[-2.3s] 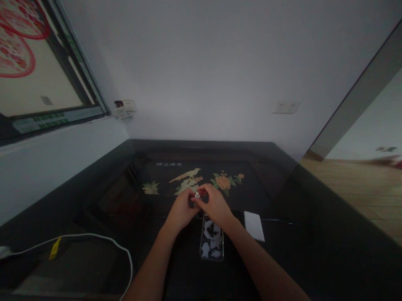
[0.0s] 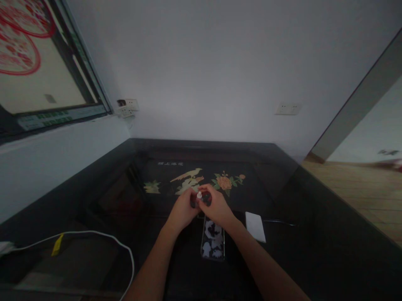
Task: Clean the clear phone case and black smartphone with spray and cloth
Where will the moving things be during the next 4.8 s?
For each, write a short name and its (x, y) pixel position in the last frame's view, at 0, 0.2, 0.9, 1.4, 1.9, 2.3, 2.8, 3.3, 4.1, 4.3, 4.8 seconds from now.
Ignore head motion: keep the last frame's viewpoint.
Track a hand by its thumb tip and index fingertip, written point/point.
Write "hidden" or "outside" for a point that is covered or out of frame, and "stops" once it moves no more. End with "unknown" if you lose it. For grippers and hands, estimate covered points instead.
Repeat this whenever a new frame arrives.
white spray nozzle with tube: (199, 195) (199, 195) (199, 195) (210, 181) (252, 183) (264, 192) (265, 203) (260, 209) (266, 201) (262, 199) (218, 183)
left hand: (198, 206)/(197, 200) (197, 206)/(197, 200) (199, 206)/(197, 200) (202, 204)/(197, 201) (204, 202)/(198, 193) (242, 228)/(241, 227) (264, 248)/(260, 244) (263, 250)/(261, 245) (209, 191)/(208, 188) (201, 202)/(197, 187) (200, 204)/(198, 198)
right hand: (199, 201)/(198, 190) (196, 202)/(199, 192) (198, 199)/(198, 192) (209, 184)/(210, 178) (252, 184)/(250, 182) (267, 188)/(261, 187) (266, 203)/(260, 200) (260, 207)/(255, 207) (267, 200)/(262, 197) (264, 199)/(261, 197) (217, 185)/(217, 182)

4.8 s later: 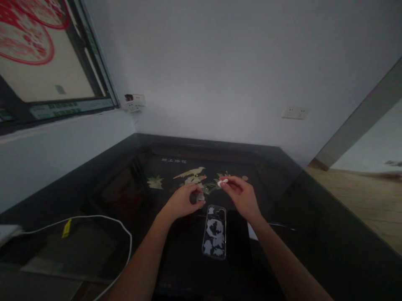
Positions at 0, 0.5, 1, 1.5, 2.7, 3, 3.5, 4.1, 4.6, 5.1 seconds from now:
white spray nozzle with tube: (222, 182) (207, 187) (202, 193) stops
left hand: (203, 202)/(201, 196) (204, 203)/(201, 197) (201, 202)/(201, 197) (202, 202)/(202, 197) (202, 202)/(202, 198) (204, 202)/(203, 197) (205, 202)/(201, 198) (203, 202)/(200, 198) (202, 202)/(199, 197) (204, 199)/(193, 205)
right hand: (222, 184)/(222, 181) (204, 189)/(203, 186) (199, 196)/(200, 194) (202, 194)/(198, 186) (201, 197)/(199, 188) (203, 196)/(198, 190) (202, 195)/(198, 191) (202, 197)/(197, 193) (202, 195)/(201, 189) (258, 214)/(259, 214)

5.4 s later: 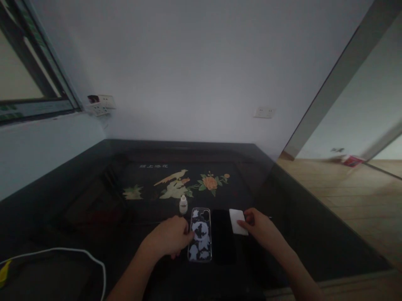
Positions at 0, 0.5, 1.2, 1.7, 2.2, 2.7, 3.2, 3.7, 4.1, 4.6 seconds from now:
clear patterned phone case: (200, 234) (202, 231) (219, 236) (214, 215) (216, 218) (213, 216) (215, 219) (213, 218) (209, 225) (208, 229)
folded white cloth: (238, 222) (236, 223) (232, 194) (206, 238) (224, 201) (213, 216) (221, 217) (212, 222) (228, 269) (230, 190)
left hand: (196, 234)/(186, 245) (197, 224)/(194, 233) (216, 219)/(213, 214) (208, 210)/(208, 210) (210, 209)/(208, 209) (206, 206)/(205, 206) (208, 209)/(208, 209) (208, 208)/(207, 207) (209, 209)/(210, 212) (206, 204)/(224, 221)
right hand: (241, 220)/(245, 218) (243, 218)/(244, 223) (239, 196)/(235, 194) (224, 241)/(207, 237) (235, 202)/(227, 197) (223, 222)/(209, 218) (233, 218)/(222, 212) (226, 229)/(213, 223) (242, 264)/(230, 257) (240, 200)/(234, 190)

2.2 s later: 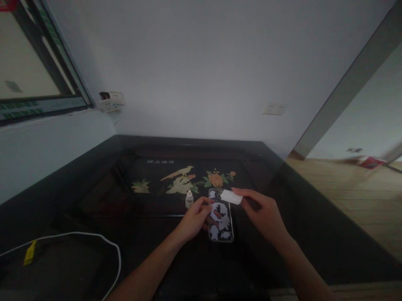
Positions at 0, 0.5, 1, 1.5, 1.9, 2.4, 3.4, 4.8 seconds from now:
clear patterned phone case: (220, 215) (218, 213) (219, 216) (217, 214) (214, 221) (212, 225) (214, 223) (214, 217)
folded white cloth: (231, 197) (225, 209) (235, 209) (220, 215) (235, 263) (245, 183) hidden (211, 234)
left hand: (215, 206)/(213, 206) (211, 203)/(210, 202) (213, 205)/(213, 205) (213, 205)/(212, 204) (214, 206)/(214, 208) (212, 201)/(229, 218) (209, 198)/(232, 215) (208, 197)/(230, 210)
right hand: (241, 199)/(232, 194) (228, 219)/(214, 214) (238, 215)/(227, 209) (231, 226)/(218, 219) (247, 261)/(235, 253) (246, 197)/(240, 187) (242, 204)/(232, 192) (222, 251)/(206, 240)

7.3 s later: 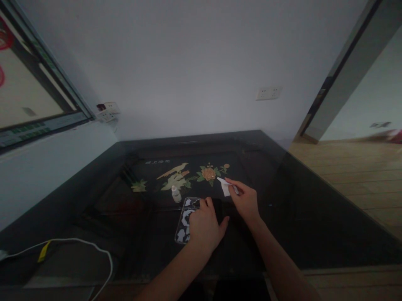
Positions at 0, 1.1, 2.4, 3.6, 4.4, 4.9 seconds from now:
black smartphone: (217, 217) (217, 215) (209, 216) (208, 211) (202, 214) (198, 215)
folded white cloth: (225, 186) (220, 190) (207, 199) (203, 222) (224, 189) (202, 186)
left hand: (225, 215)/(210, 206) (225, 216)/(209, 207) (205, 192)/(217, 192) (196, 186)/(215, 191) (207, 198)/(213, 197) (200, 192)/(212, 195)
right hand: (231, 185)/(226, 180) (225, 190)/(220, 185) (216, 207)/(204, 202) (213, 230)/(198, 224) (229, 190)/(224, 184) (210, 194)/(201, 188)

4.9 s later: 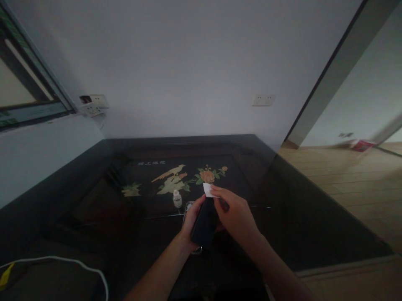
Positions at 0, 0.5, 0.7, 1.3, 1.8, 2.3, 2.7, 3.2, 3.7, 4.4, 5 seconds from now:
black smartphone: (205, 221) (209, 213) (208, 217) (210, 220) (210, 217) (209, 217) (213, 221) (213, 219) (216, 219) (211, 216) (212, 217)
folded white cloth: (210, 191) (203, 236) (193, 291) (214, 187) (211, 213) (206, 292) (219, 189) (212, 222) (221, 274) (216, 234) (243, 237)
left hand: (206, 196)/(219, 200) (202, 193)/(222, 196) (202, 193)/(222, 196) (205, 195)/(222, 198) (202, 194)/(219, 196) (201, 194)/(218, 196) (207, 196)/(223, 201) (206, 195)/(222, 199) (205, 195)/(217, 195) (203, 193)/(212, 196) (203, 194)/(211, 196)
right hand: (219, 198)/(209, 192) (216, 251)/(197, 246) (216, 285)/(193, 286) (226, 194)/(214, 185) (222, 225)/(204, 217) (225, 282)/(201, 282) (231, 195)/(222, 186) (224, 233)/(206, 226) (241, 277)/(223, 275) (233, 256)/(216, 247) (260, 255)/(245, 246)

